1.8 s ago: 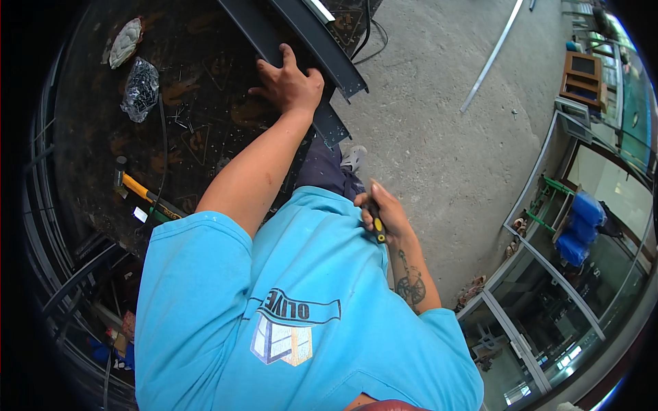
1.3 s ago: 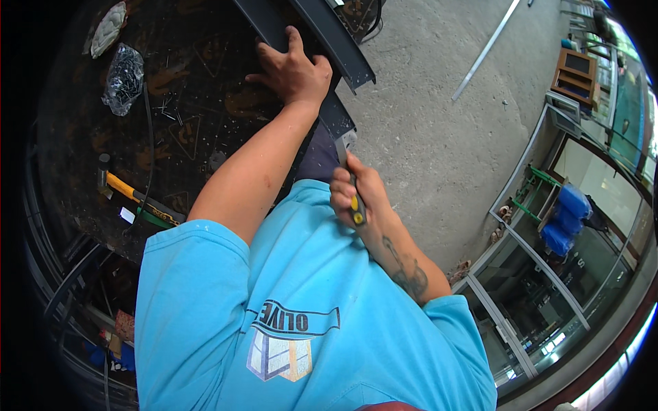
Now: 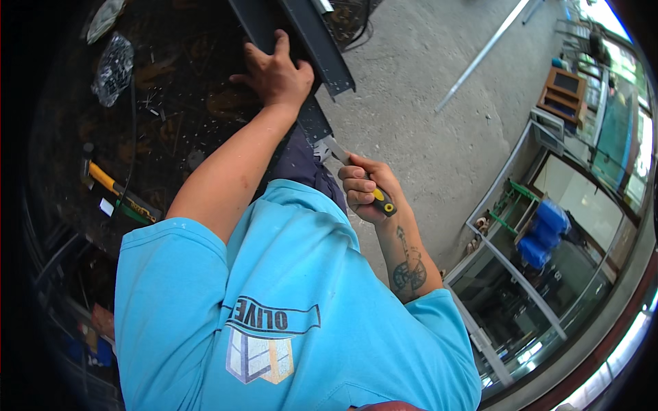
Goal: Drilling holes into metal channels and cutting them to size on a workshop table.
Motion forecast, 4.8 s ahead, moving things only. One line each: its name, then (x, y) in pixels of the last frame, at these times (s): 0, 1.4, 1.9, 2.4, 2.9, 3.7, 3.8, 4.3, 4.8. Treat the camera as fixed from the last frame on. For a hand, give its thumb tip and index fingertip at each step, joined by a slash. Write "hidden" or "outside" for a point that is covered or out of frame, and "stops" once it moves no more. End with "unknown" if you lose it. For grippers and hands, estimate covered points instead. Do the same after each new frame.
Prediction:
metal file with yellow-black handle: (360, 175) (346, 175) (351, 174) (342, 176) (304, 183) (353, 192) (340, 185) (333, 155) (333, 153)
long dark gray metal channel: (255, 21) (272, 25) (275, 19) (264, 21) (263, 15) (243, 29) stops
long dark gray metal channel: (308, 26) (308, 26) (308, 26) (308, 26) (308, 26) (308, 26) (308, 26) outside outside
left hand: (298, 62)/(282, 32) (290, 53)/(272, 25) (286, 52)/(270, 21) (284, 58)/(268, 27) (283, 52)/(267, 21) (297, 33)/(280, 2) (293, 43)/(277, 10) (305, 44)/(296, 20) (306, 48)/(297, 25)
right hand: (355, 153)/(356, 164) (345, 152)/(347, 166) (353, 155)/(351, 169) (340, 158)/(337, 168) (309, 168)/(301, 165) (348, 214)/(347, 199) (341, 204)/(337, 197) (334, 163)/(331, 173) (336, 163)/(336, 172)

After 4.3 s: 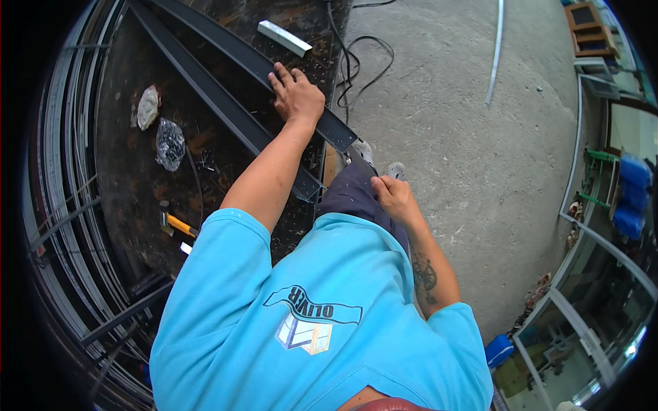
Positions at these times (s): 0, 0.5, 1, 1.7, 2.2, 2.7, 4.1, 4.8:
metal file with yellow-black handle: (370, 170) (367, 168) (373, 162) (373, 160) (402, 172) (381, 193) (385, 180) (390, 171)
long dark gray metal channel: (236, 48) (241, 50) (254, 50) (284, 53) (273, 58) (262, 60) (261, 53) (257, 44)
left hand: (308, 84)/(292, 69) (309, 87)/(295, 72) (325, 92)/(314, 77) (320, 89)/(310, 76) (323, 85)/(313, 72) (322, 88)/(312, 75) stops
right hand: (371, 176)/(375, 188) (371, 175)/(377, 185) (374, 169)/(381, 181) (375, 173)/(381, 180) (393, 181)/(396, 192) (390, 189)/(378, 182) (379, 162)/(373, 166) (388, 159)/(379, 162)

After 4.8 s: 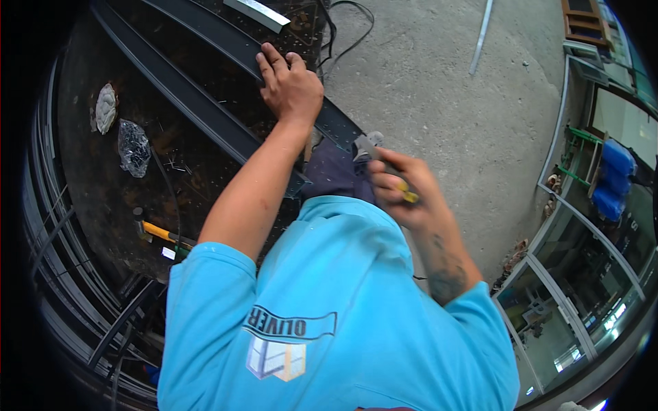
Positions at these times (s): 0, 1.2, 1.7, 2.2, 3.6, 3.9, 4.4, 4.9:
metal file with yellow-black handle: (386, 166) (373, 182) (378, 179) (363, 183) (417, 143) (410, 151) outside hidden
long dark gray metal channel: (224, 36) (239, 38) (238, 38) (240, 41) (239, 40) (236, 40) (181, 26) (176, 30)
left hand: (305, 69)/(292, 53) (303, 64)/(293, 49) (305, 65)/(298, 48) (307, 64)/(299, 48) (304, 69)/(297, 52) (306, 69)/(297, 52) (267, 55)/(260, 43) (322, 169)/(306, 201)
right hand: (383, 153)/(373, 157) (375, 161)/(361, 154) (371, 149)/(365, 152) (369, 161)/(359, 152) (401, 139)/(392, 143) (453, 144)/(431, 141) outside outside

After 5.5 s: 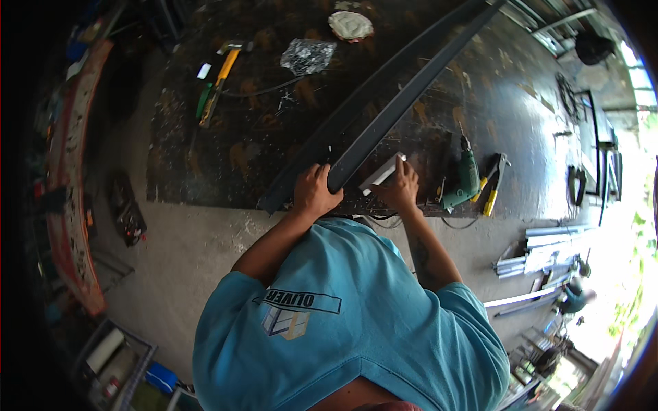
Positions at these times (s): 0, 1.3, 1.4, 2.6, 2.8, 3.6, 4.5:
long dark gray metal channel: (411, 92) (427, 85) (426, 82) (430, 75) (427, 78) stops
short silver aluminum bar: (381, 174) (340, 182) (339, 181) (335, 181) stops
small silver metal bracket: hidden hidden hidden (208, 72) (245, 97) (320, 174) (313, 171)
left hand: (340, 190)/(329, 166) (341, 187)/(334, 187) (341, 186)/(334, 186) (211, 77)/(204, 69) (244, 98)/(239, 89) (326, 178)/(318, 171) (334, 179)/(327, 178)
right hand: (375, 189)/(400, 155) (379, 154)/(364, 133) (379, 155)/(363, 133) (380, 161)/(364, 141) (378, 159)/(361, 137) (373, 153)/(358, 130) (373, 157)/(359, 135)

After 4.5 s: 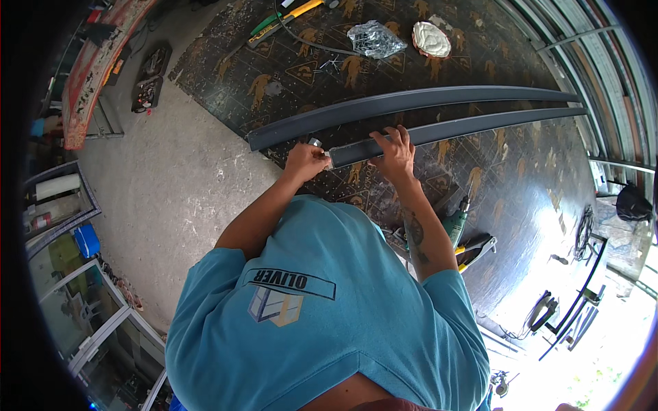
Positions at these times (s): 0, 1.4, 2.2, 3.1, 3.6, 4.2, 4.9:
long dark gray metal channel: (463, 126) (425, 131) (403, 148) (411, 152) (414, 149) (403, 151) (394, 152)
green electric drill: (455, 224) (450, 231) (336, 200) (329, 168) (329, 164) (326, 164) (325, 168)
left hand: (328, 159)/(323, 155) (322, 165)/(352, 154) (323, 172)/(354, 163) stops
right hand: (374, 162)/(373, 134) (438, 238)/(438, 242) (307, 232)/(356, 223) (313, 206)/(348, 182) (318, 208)/(346, 177) (310, 211)/(345, 177) (311, 212)/(342, 176)

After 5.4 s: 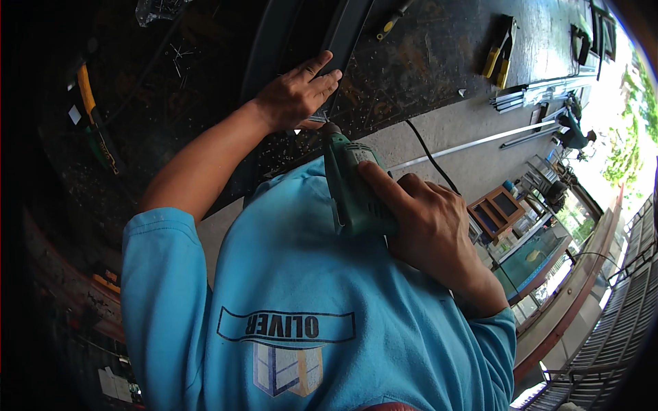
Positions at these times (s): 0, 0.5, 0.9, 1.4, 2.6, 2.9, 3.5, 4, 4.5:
long dark gray metal channel: (349, 26) (349, 27) (346, 28) (362, 9) outside stops
green electric drill: (356, 185) (355, 184) (355, 185) (382, 157) (469, 55) (463, 57) stops
hand riveter with yellow grips: (501, 51) (501, 51) (501, 51) (501, 51) (501, 51) (501, 47) (550, 76) (487, 148) (375, 160)
left hand: (318, 122)/(333, 82) (324, 124)/(334, 82) (319, 122)/(332, 83) (324, 120)/(338, 82) (180, 67)/(176, 69) (157, 91)/(154, 92) (153, 105)/(137, 108) (180, 112)/(166, 107) (288, 110)/(276, 101)
right hand: (391, 217)/(365, 165) (393, 213)/(361, 165) (392, 205)/(360, 163) (408, 198)/(408, 142) (454, 65)/(445, 83) (472, 52)/(487, 55) (531, 98)/(525, 89) (475, 183)/(468, 164) (408, 199)/(399, 189)

